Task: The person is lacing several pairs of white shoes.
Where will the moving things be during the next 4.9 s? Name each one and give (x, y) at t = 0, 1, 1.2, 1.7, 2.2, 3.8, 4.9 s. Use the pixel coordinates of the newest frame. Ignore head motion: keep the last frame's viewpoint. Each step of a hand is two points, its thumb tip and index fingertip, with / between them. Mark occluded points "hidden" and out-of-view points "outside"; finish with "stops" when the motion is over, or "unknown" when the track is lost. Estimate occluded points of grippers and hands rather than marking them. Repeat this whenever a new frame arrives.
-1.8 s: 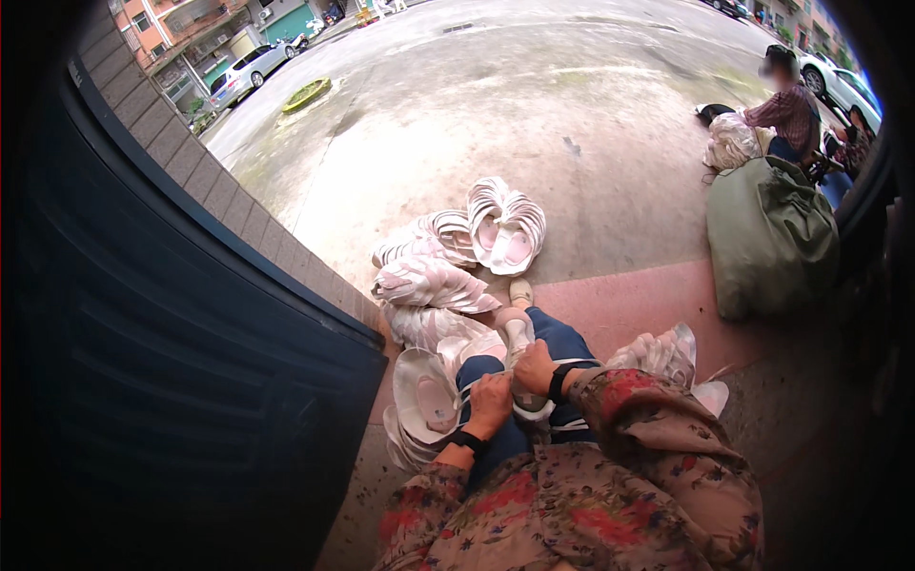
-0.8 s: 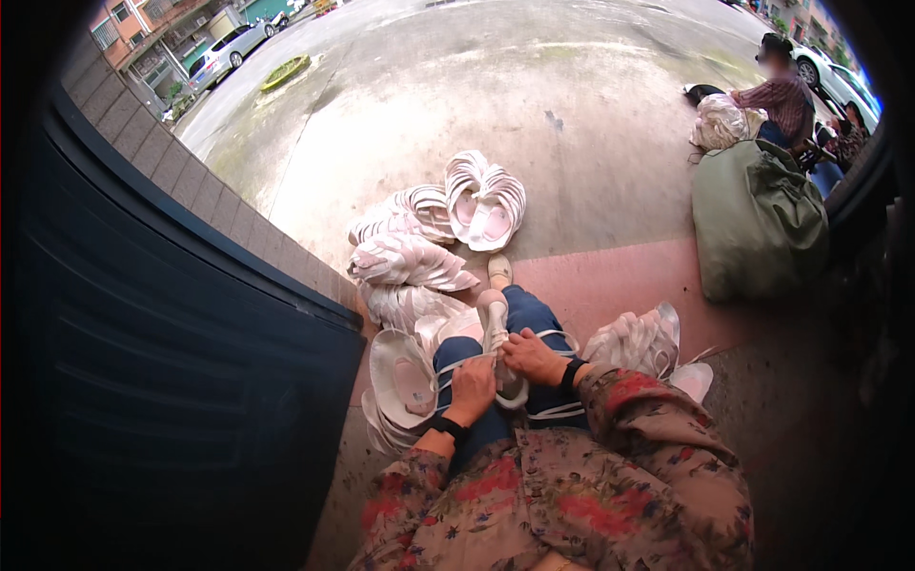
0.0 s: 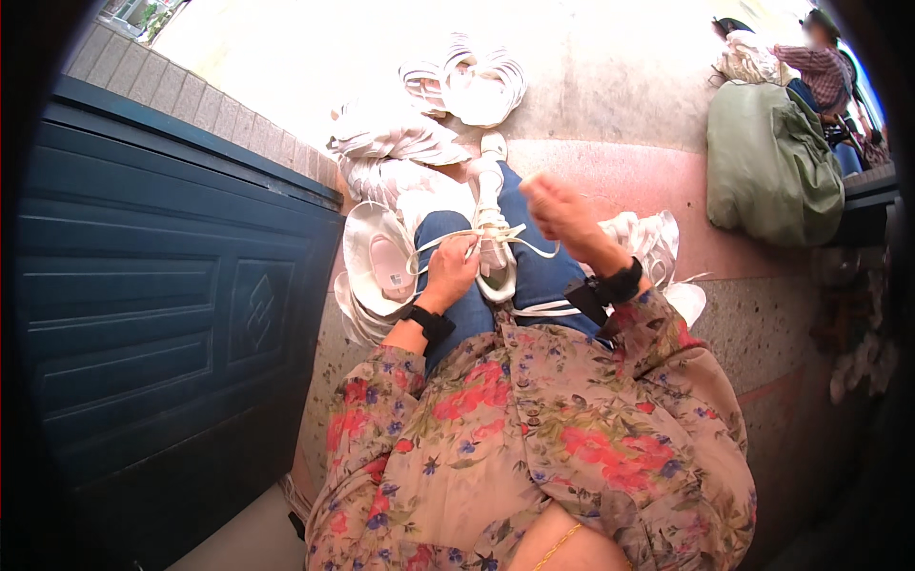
left hand: (475, 253)/(472, 239) (457, 237)/(454, 227) (465, 233)/(464, 235) (466, 224)/(462, 221) (477, 239)/(476, 237) (458, 268)/(459, 271) (466, 254)/(463, 259)
right hand: (525, 189)/(519, 202) (533, 247)/(540, 258) (581, 228)/(583, 246) (585, 224)/(587, 246) (647, 198)/(639, 223) (520, 247)/(521, 251) (513, 250)/(517, 247)

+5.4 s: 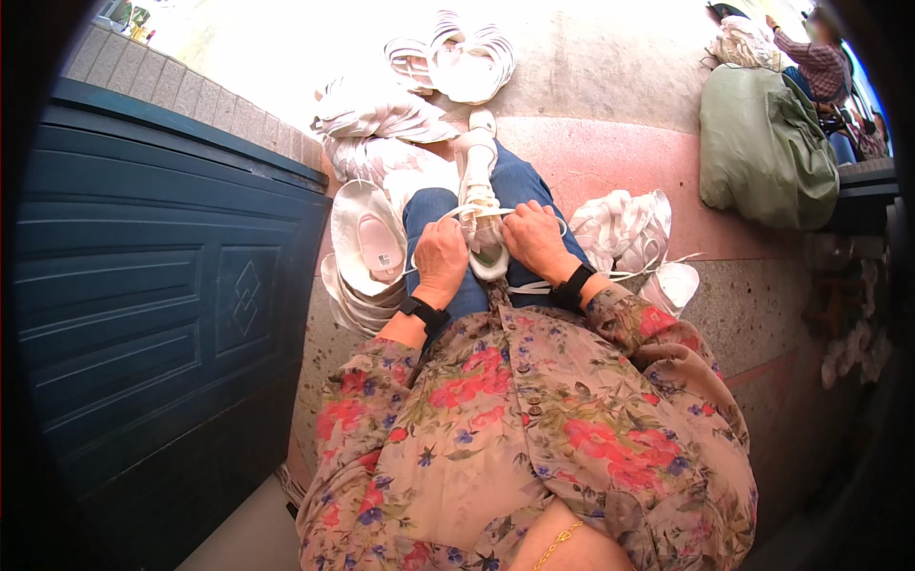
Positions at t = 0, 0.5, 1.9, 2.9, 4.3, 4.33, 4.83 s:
white shoe upper: (369, 236) (369, 236) (369, 236) (369, 236) (365, 225) (364, 219) (435, 224)
left hand: (458, 228)/(456, 229) (463, 231)/(461, 233) (486, 239)/(479, 234) (487, 195)/(487, 197) (351, 251)/(343, 267) (359, 252)/(354, 264) (390, 257)/(391, 259)
right hand: (504, 229)/(513, 230) (500, 239)/(512, 232) (506, 237)/(504, 235) (501, 196)/(503, 193) (364, 296)/(362, 267) (369, 288)/(370, 264) (443, 248)/(434, 228)

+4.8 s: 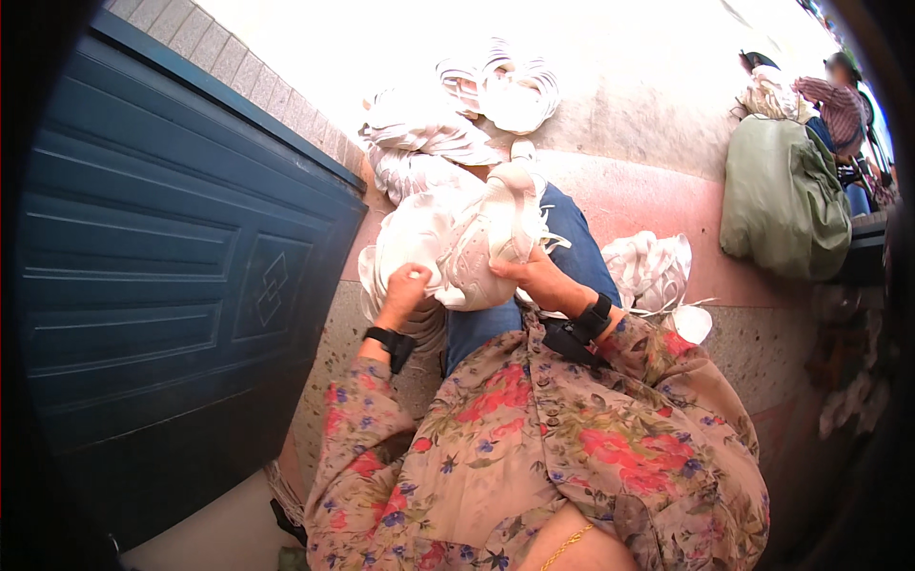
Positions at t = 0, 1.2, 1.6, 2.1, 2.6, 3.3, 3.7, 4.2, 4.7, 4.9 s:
white shoe upper: (489, 240) (506, 233) (511, 235) (521, 238) (522, 232) (517, 237) (515, 236) (514, 239) stops
left hand: (429, 269)/(429, 271) (499, 276)/(496, 260) (499, 292)/(499, 272) (511, 297)/(512, 265) (510, 296)/(531, 269) (518, 293)/(533, 275) (518, 293)/(521, 268) (492, 255)/(485, 255) (502, 265)/(496, 261) (511, 270)/(508, 259)
right hand: (493, 264)/(483, 245) (550, 238)/(539, 250) (545, 242)/(534, 244) (558, 232)/(537, 229) (567, 224)/(561, 216) (649, 221)/(649, 213) (535, 246)/(543, 229) (535, 252)/(542, 233) (543, 268)/(546, 248) (584, 281)/(581, 276)

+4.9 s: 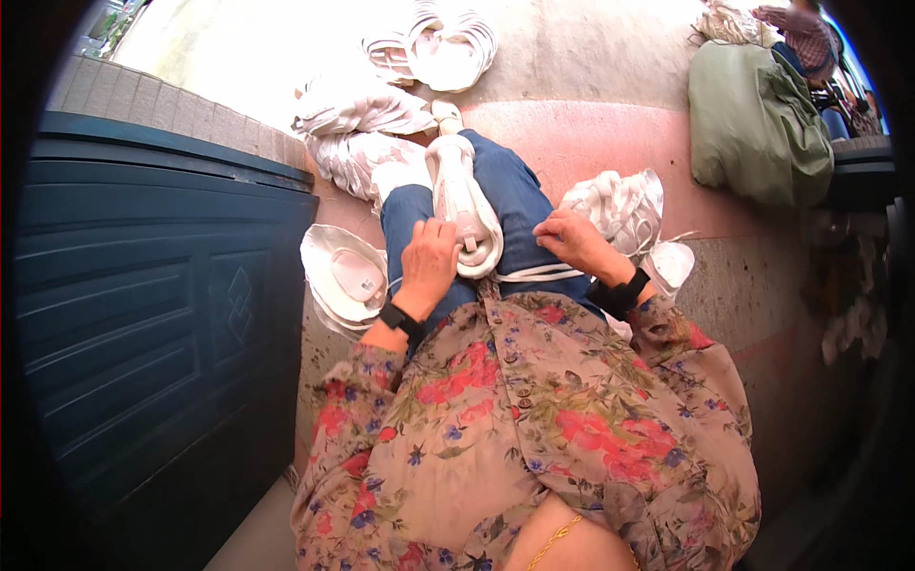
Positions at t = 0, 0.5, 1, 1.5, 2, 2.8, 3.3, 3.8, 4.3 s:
white shoelace: (540, 268) (515, 247) (486, 261) (489, 215) (469, 183) stops
left hand: (458, 244)/(451, 233) (516, 253)/(515, 241) (456, 270)/(458, 285) (450, 199)/(441, 200) (461, 187)/(448, 186) stops
right hand: (539, 242)/(536, 236) (524, 248)/(530, 247) (532, 251)/(530, 237) (485, 202)/(484, 212) (482, 179)/(482, 185) (474, 173)/(478, 180) (468, 182)/(474, 190) (467, 175)/(469, 188) (475, 176)/(479, 182)

